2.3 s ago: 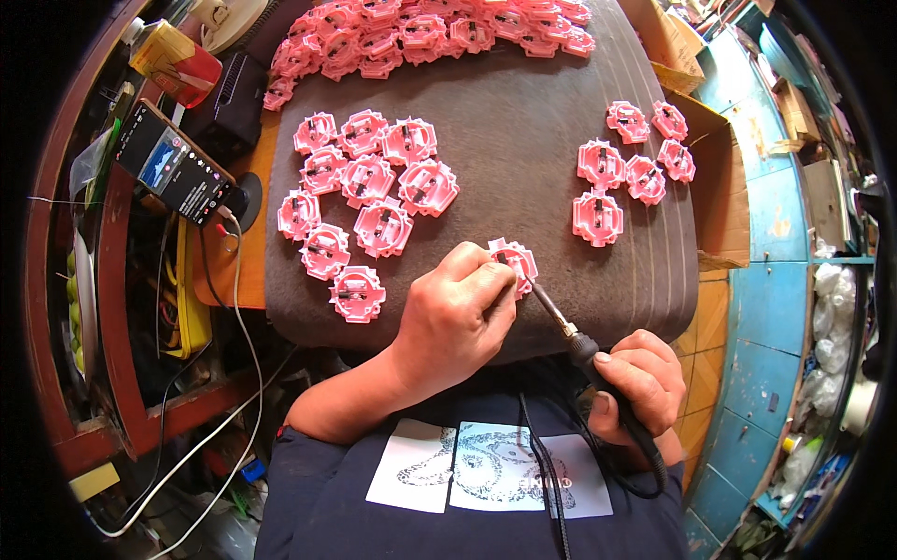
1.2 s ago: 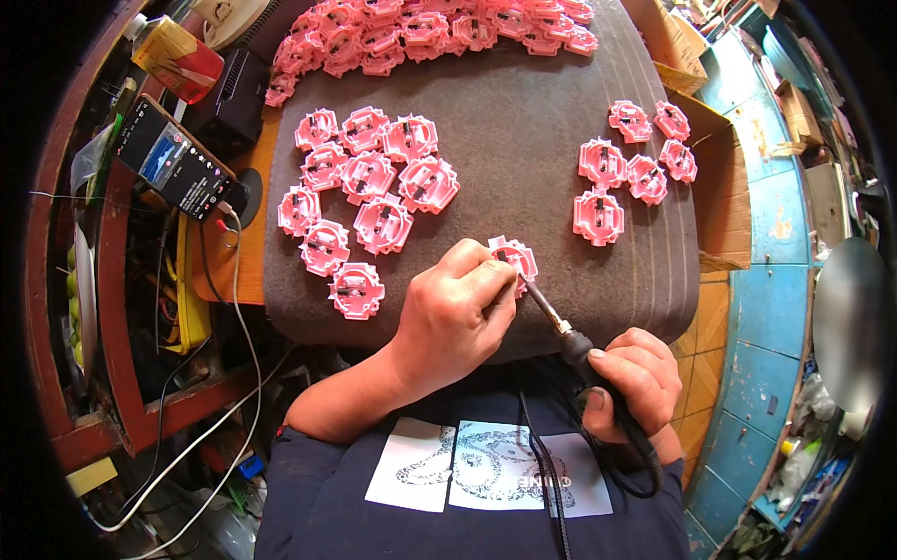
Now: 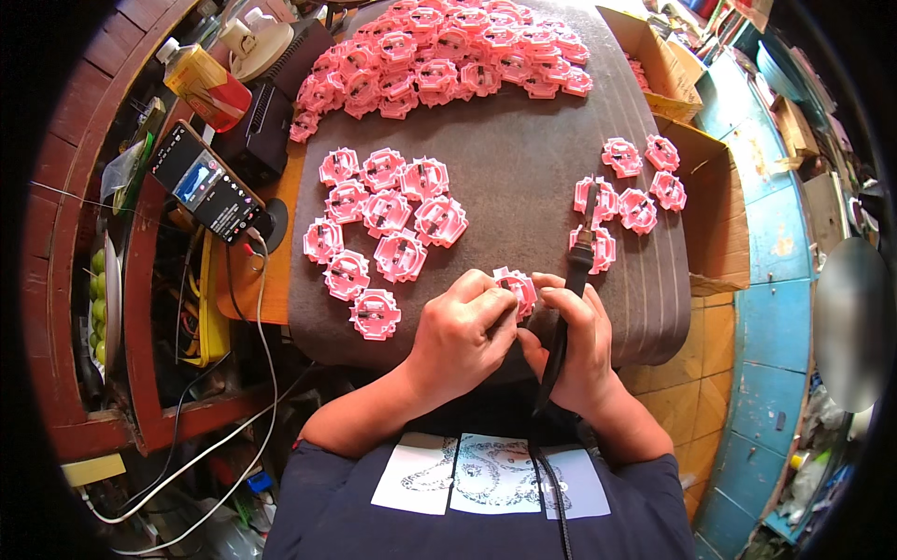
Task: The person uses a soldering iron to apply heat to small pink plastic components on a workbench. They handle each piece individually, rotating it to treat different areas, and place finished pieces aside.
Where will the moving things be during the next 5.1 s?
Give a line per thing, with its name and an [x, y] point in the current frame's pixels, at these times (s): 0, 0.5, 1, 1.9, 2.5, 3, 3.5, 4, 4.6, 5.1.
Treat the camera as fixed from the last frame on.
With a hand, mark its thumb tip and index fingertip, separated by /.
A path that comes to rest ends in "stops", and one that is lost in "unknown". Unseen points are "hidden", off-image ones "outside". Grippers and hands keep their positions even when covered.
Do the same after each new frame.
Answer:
black soldering iron: [580, 259] [589, 271] [587, 266] [642, 208] [557, 266] [556, 262] [546, 253] [546, 283] [581, 281] [559, 357]
pink plastic component: [514, 293] [513, 293] [512, 291] [584, 234] stops
pink plastic component: [374, 314] [374, 314] [374, 314] [445, 315] [490, 294] stops
left hand: [514, 312]/[515, 302] [512, 316]/[514, 306] [517, 316]/[519, 304] [450, 350]/[446, 327] [480, 333]/[485, 308] [498, 335]/[501, 306] [492, 328]/[503, 305] [489, 324]/[496, 305] stops
right hand: [524, 328]/[546, 290] [527, 333]/[551, 297] [524, 333]/[549, 289] [589, 265]/[599, 225] [519, 332]/[518, 302] [520, 336]/[517, 298] [512, 318]/[513, 292] [502, 345]/[502, 319] [556, 398]/[597, 294] [565, 394]/[570, 367]

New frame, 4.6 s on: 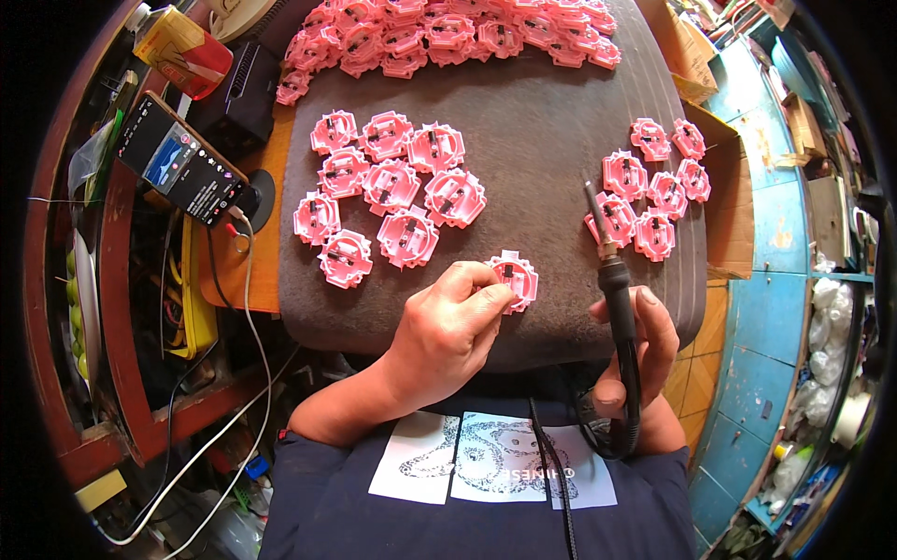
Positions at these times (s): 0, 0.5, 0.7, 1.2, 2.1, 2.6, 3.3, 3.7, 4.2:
black soldering iron: [614, 277] [583, 354] [580, 359] [577, 361] [598, 341] [608, 282] [592, 275] [545, 228] [533, 222]
right hand: [580, 401]/[630, 293] [587, 393]/[595, 368] [587, 395]/[591, 371] [587, 393]/[588, 372] [591, 391]/[611, 353] [576, 343]/[590, 321] [559, 336]/[575, 307] [516, 324]/[520, 258] [512, 311]/[512, 253]

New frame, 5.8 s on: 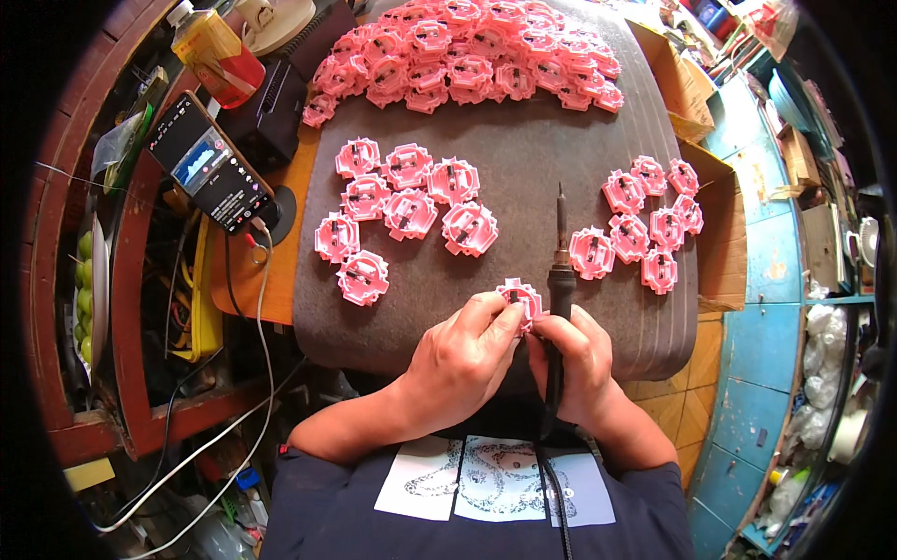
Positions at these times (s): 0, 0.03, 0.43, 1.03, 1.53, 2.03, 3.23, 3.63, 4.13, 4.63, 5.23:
black soldering iron: [562, 280] [561, 281] [562, 269] [562, 296] [591, 316] [582, 381] [587, 375] [593, 360] [568, 263] stops
right hand: [531, 341]/[535, 320] [533, 339]/[536, 320] [535, 332]/[543, 308] [521, 355]/[531, 331] [578, 402]/[595, 332] [586, 417]/[589, 391] [592, 412]/[598, 383] [585, 402]/[600, 371] [528, 343]/[546, 295] [520, 339]/[539, 290] [518, 337]/[538, 292]

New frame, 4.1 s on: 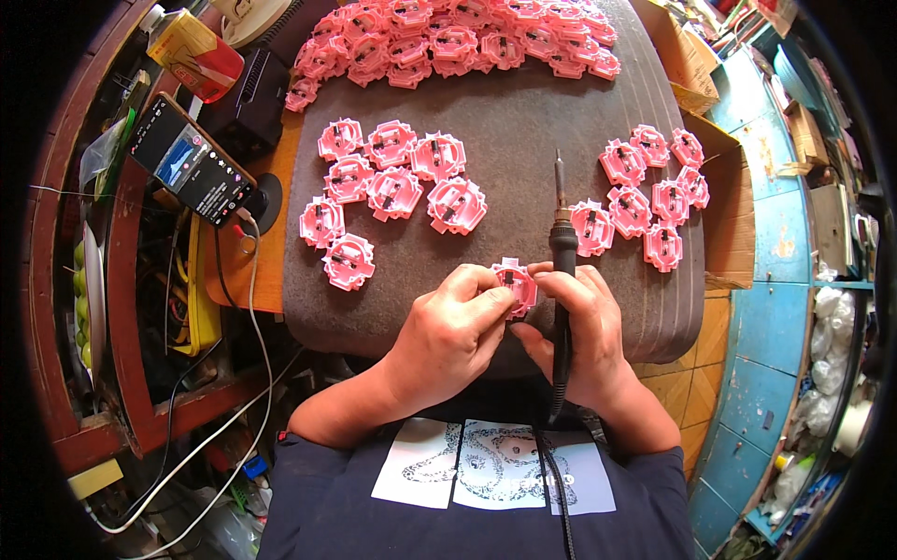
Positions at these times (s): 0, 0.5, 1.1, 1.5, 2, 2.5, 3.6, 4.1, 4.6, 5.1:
black soldering iron: [563, 239] [558, 235] [557, 236] [556, 237] [590, 208] [577, 228] [559, 228] [547, 257] [586, 298] [570, 348]
pink plastic component: [513, 287] [514, 286] [513, 286] [513, 287] [538, 255] [568, 235] stops
pink plastic component: [457, 206] [457, 206] [457, 206] [457, 206] [461, 218] [488, 276] [509, 270] stops
left hand: [503, 315]/[516, 295] [502, 313]/[517, 295] [503, 313]/[518, 295] [498, 308]/[505, 286] [476, 259]/[471, 227] [502, 319]/[489, 298] [506, 303]/[516, 285] [502, 298]/[514, 278] [497, 301]/[508, 286] [493, 302]/[508, 286]
right hand: [523, 325]/[538, 274] [515, 319]/[532, 268] [513, 318]/[530, 270] [515, 317]/[530, 270] [547, 282]/[563, 229] [537, 298]/[553, 262] [531, 297]/[537, 269] [512, 322]/[514, 294] [571, 401]/[598, 314] [579, 404]/[583, 360]

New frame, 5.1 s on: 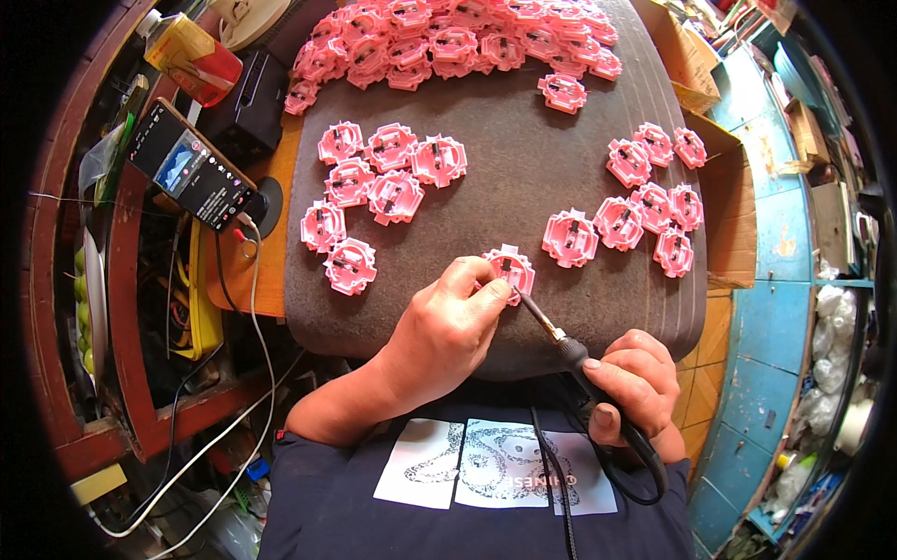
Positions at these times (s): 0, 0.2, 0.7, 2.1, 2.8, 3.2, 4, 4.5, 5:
black soldering iron: [572, 351] [569, 351] [584, 338] [536, 216] [535, 214] [545, 208] [554, 245] [550, 231] [555, 228]
pink plastic component: [507, 273] [507, 274] [506, 274] [508, 275] [509, 275] [508, 269] [555, 237] stops
pink plastic component: [439, 160] [439, 160] [439, 160] [439, 160] [439, 160] [440, 158] [497, 261] [500, 268] [502, 274]
left hand: [495, 305]/[510, 289] [492, 304]/[509, 288] [492, 303]/[508, 287] [495, 301]/[509, 283] [496, 302]/[510, 283] [443, 212]/[444, 171] [487, 312]/[507, 272] [496, 313]/[507, 282] [504, 308]/[511, 287]
right hand: [581, 407]/[585, 363] [576, 406]/[582, 361] [575, 399]/[598, 347] [511, 301]/[513, 253] [511, 299]/[516, 251] [513, 290]/[522, 242] [508, 322]/[521, 292] [521, 305]/[524, 281] [523, 302]/[535, 272]

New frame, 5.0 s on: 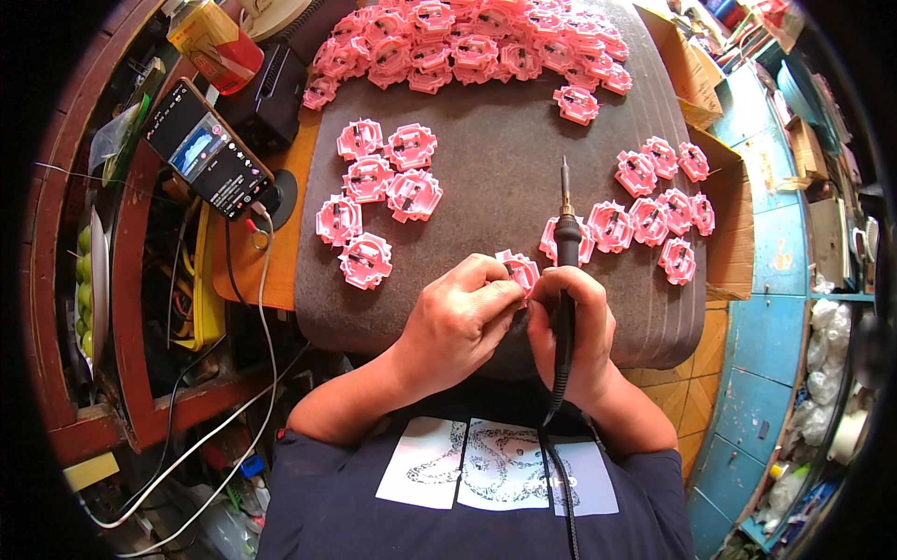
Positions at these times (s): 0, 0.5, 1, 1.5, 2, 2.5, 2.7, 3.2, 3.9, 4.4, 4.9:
black soldering iron: [568, 232] [563, 259] [594, 277] [580, 345] [578, 348] [582, 349] [597, 330] [584, 228] [561, 219] [560, 216] [571, 209]
left hand: [515, 308]/[523, 288] [514, 304]/[523, 289] [510, 300]/[516, 288] [508, 300]/[516, 287] [507, 300]/[515, 287] [507, 300]/[517, 288] [507, 300]/[515, 287] [507, 300]/[518, 285] [506, 299]/[518, 284] [505, 298]/[515, 281] [432, 249]/[436, 214]
right hand: [533, 303]/[548, 273] [525, 330]/[532, 302] [568, 360]/[591, 303] [592, 397]/[593, 358] [591, 396]/[590, 363] [594, 398]/[595, 361] [594, 389]/[613, 342] [528, 320]/[539, 278] [519, 308]/[528, 262] [520, 307]/[525, 263] [529, 293]/[537, 247]

